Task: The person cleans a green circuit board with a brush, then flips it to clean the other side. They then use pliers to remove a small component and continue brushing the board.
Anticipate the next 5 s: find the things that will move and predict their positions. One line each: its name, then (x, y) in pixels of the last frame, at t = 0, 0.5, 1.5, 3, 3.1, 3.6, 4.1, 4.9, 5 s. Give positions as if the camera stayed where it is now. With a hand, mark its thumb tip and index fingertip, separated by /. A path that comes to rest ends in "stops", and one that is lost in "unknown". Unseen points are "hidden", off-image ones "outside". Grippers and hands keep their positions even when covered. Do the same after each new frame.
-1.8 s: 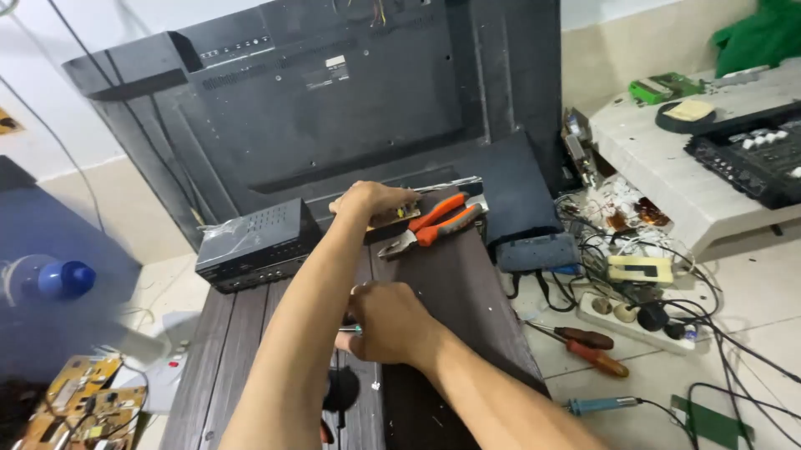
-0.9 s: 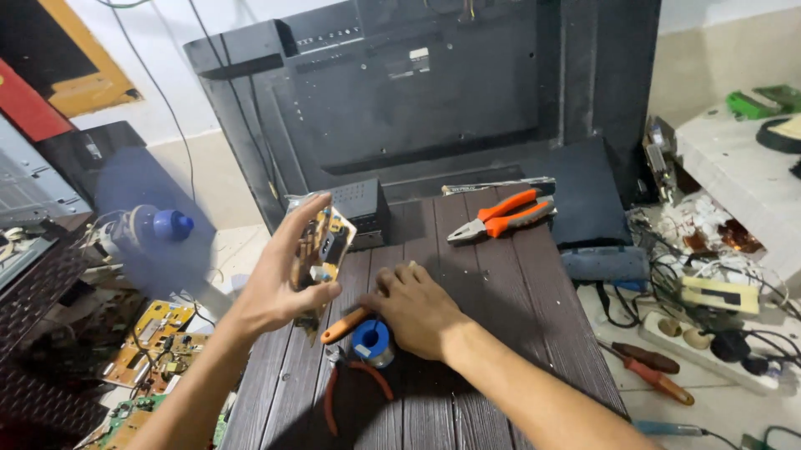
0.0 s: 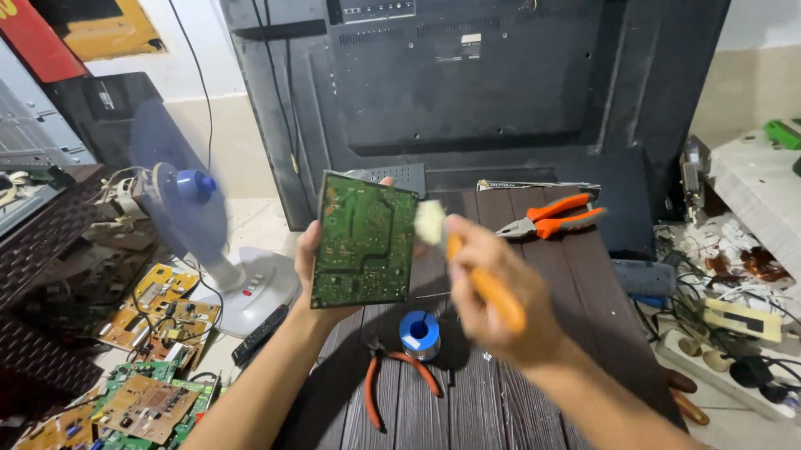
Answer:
green and yellow circuit board: (364, 241) (375, 253) (327, 245) stops
orange-handled brush: (469, 265) (456, 273) (551, 207) (619, 415) (604, 437) (530, 253) (544, 365) (501, 258) (504, 262)
blue solder wire spool: (419, 335) (419, 335) (545, 239) (567, 250) stops
left hand: (317, 225)/(390, 184) (337, 242)/(402, 188) (285, 220)/(353, 191) (295, 227)/(366, 204) stops
right hand: (458, 267)/(455, 258) (444, 280)/(437, 272) (524, 259)/(550, 224) (619, 439)/(574, 426) outside (500, 249)/(492, 259) (518, 372)/(521, 389) (476, 258)/(474, 274) (480, 265)/(475, 281)

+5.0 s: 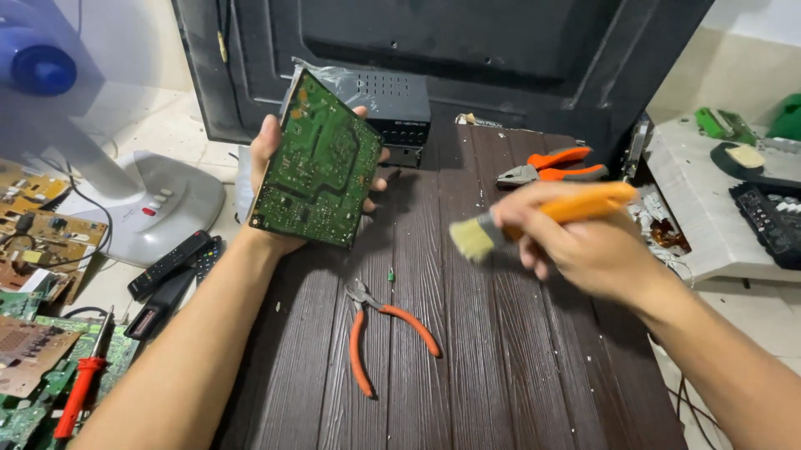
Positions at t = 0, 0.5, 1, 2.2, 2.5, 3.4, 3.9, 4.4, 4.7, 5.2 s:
orange-handled brush: (544, 214) (506, 167) (631, 438) (706, 271) (711, 356) (605, 193) (590, 378) (533, 344) (384, 323) (589, 337)
small red-handled cutting pliers: (380, 326) (380, 326) (380, 326) (380, 326) (380, 326) (380, 326) (380, 326) (380, 326) (364, 330) (569, 342)
left hand: (272, 118)/(365, 111) (249, 116)/(353, 103) (257, 118)/(353, 103) (267, 121)/(367, 106) stops
right hand: (512, 214)/(499, 231) (477, 166)/(469, 176) (630, 420)/(636, 438) (667, 277)/(638, 289) (674, 336)/(654, 355) (584, 179)/(575, 204) (557, 384)/(556, 403) (501, 348)/(510, 374) (365, 355)/(393, 299) (566, 365)/(573, 335)

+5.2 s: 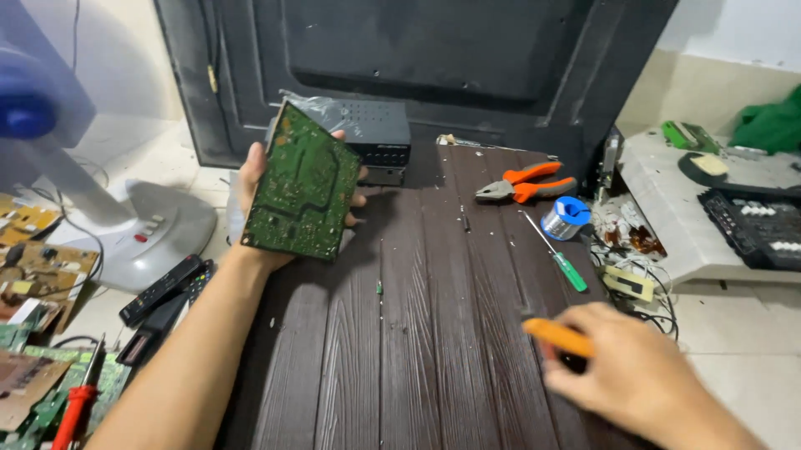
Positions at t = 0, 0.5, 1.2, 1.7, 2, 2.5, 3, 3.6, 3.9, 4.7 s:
green and yellow circuit board: (302, 184) (251, 167) (271, 173) (297, 181) (302, 186) (349, 217) (438, 292) (419, 292) stops
orange-handled brush: (563, 337) (465, 417) (443, 400) (441, 299) (456, 222) (541, 352) (579, 298) (516, 315) (499, 378) (513, 376)
small red-handled cutting pliers: (546, 344) (578, 319) stops
left hand: (257, 147)/(341, 137) (170, 138)/(273, 109) (207, 136)/(302, 115) (256, 143)/(338, 129) (264, 146)/(345, 134) (341, 203)/(399, 173) (452, 353)/(482, 237) (437, 343)/(461, 248) stops
right hand: (543, 365)/(549, 337) (419, 436)/(384, 421) (373, 417)/(375, 426) (395, 329)/(382, 325) (421, 243)/(407, 235) (494, 372)/(473, 376) (543, 312)/(522, 310) (491, 331)/(518, 332) (496, 400)/(481, 348) (543, 375)/(515, 358)

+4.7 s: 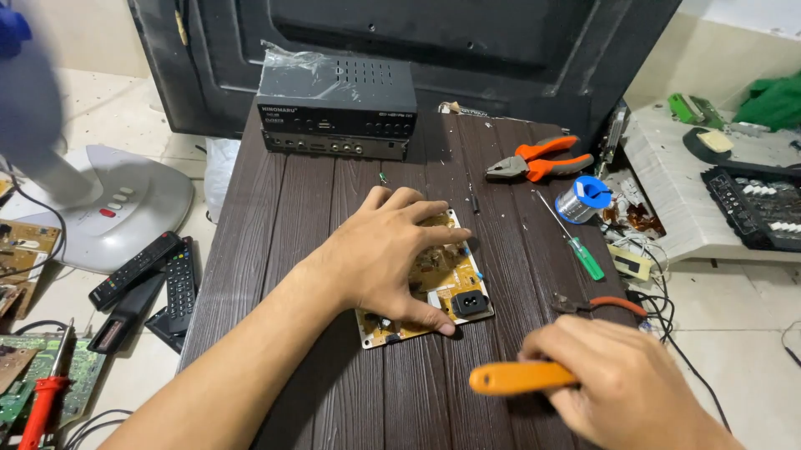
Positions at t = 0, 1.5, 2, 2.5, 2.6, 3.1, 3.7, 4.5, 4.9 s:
green and yellow circuit board: (423, 280) (415, 283) (419, 282) (420, 278) (422, 279) (422, 285) (419, 303) stops
orange-handled brush: (528, 376) (538, 248) (527, 235) (544, 242) (546, 248) (523, 249) (507, 277) (481, 297) (523, 259)
left hand: (450, 343)/(468, 233) (411, 213)/(434, 201) (423, 223)/(389, 217) (416, 215)/(392, 225) (415, 212)/(395, 225) (409, 186)/(384, 246) (409, 188)/(380, 243) (428, 197)/(392, 243) (432, 201)/(394, 245)
right hand: (561, 374)/(531, 357) (468, 236)/(471, 248) (478, 219)/(477, 247) (498, 215)/(505, 222) (490, 219)/(493, 230) (469, 238)/(467, 238) (436, 274)/(421, 254) (439, 271)/(429, 254) (463, 275)/(454, 254)

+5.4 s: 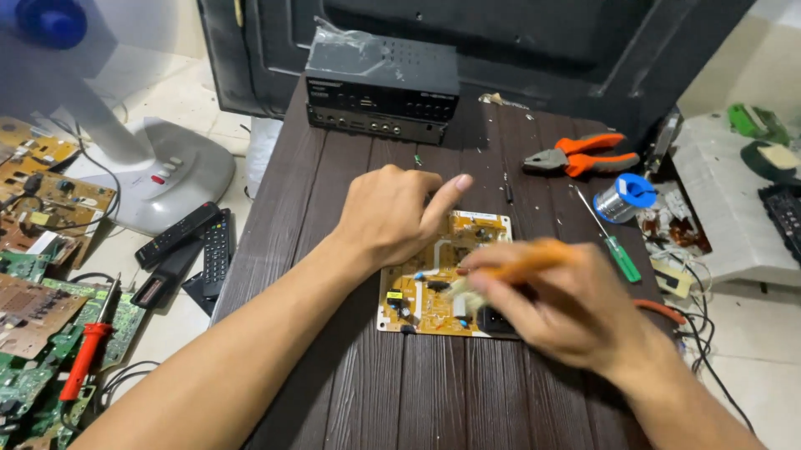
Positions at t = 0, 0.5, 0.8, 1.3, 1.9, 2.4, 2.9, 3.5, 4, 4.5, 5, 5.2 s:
green and yellow circuit board: (446, 273) (456, 259) (455, 258) (457, 257) (457, 266) (457, 273) (461, 276) (459, 281) (454, 277) (449, 265) (437, 254) (440, 248)
orange-handled brush: (513, 270) (546, 343) (529, 336) (521, 318) (573, 258) (533, 252) (612, 210) (587, 235) (602, 217) (595, 222) (590, 247) (575, 257)
left hand: (466, 181)/(426, 222) (467, 184)/(419, 214) (470, 188)/(424, 210) (464, 206)/(435, 204) (463, 207)/(443, 209) (465, 214)/(445, 211) (461, 216)/(448, 212) (463, 223)/(449, 213) (487, 250)/(448, 215) (478, 237)/(444, 201) (462, 216)/(427, 188) (464, 214)/(427, 188)
right hand: (481, 281)/(479, 276) (460, 314)/(446, 291) (455, 309)/(441, 288) (451, 309)/(442, 299) (494, 267)/(485, 267) (511, 265)/(502, 267) (543, 210)/(540, 208) (521, 215)/(508, 204) (529, 200)/(520, 195) (530, 215)/(520, 230) (524, 243)/(521, 258) (518, 280)/(516, 292)

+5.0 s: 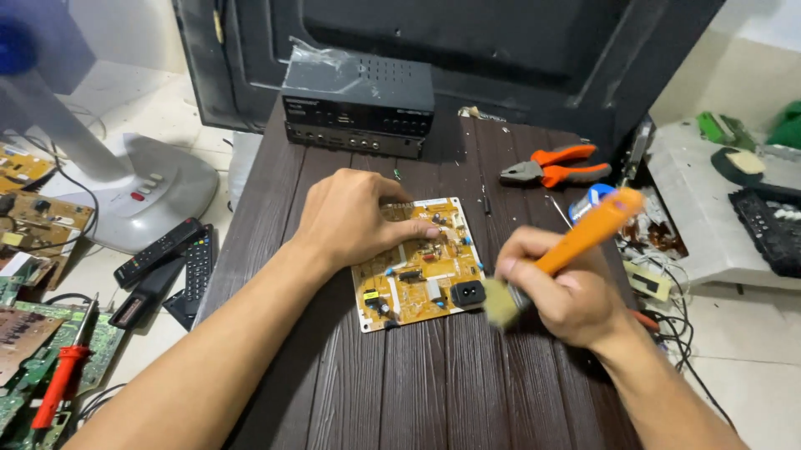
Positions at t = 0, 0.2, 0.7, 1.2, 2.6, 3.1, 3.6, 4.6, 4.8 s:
green and yellow circuit board: (417, 265) (419, 260) (420, 277) (427, 299) (423, 319) (420, 322) (421, 321) (424, 319) (424, 315)
orange-handled brush: (563, 255) (549, 266) (555, 300) (546, 275) (521, 304) (516, 311) (508, 316) (518, 299) (555, 254)
left hand: (439, 227)/(406, 200) (441, 225)/(405, 200) (452, 246)/(421, 213) (454, 221)/(423, 241) (464, 239)/(405, 256) (463, 239)/(403, 254) (464, 242)/(405, 256) (464, 244)/(414, 255) (464, 246)/(418, 255)
right hand: (500, 253)/(498, 267) (495, 289)/(494, 301) (482, 282)/(490, 307) (482, 269)/(479, 290) (472, 282)/(468, 296) (456, 304)/(458, 318) (449, 314)/(449, 329) (458, 301)/(457, 316) (493, 238)/(492, 240)

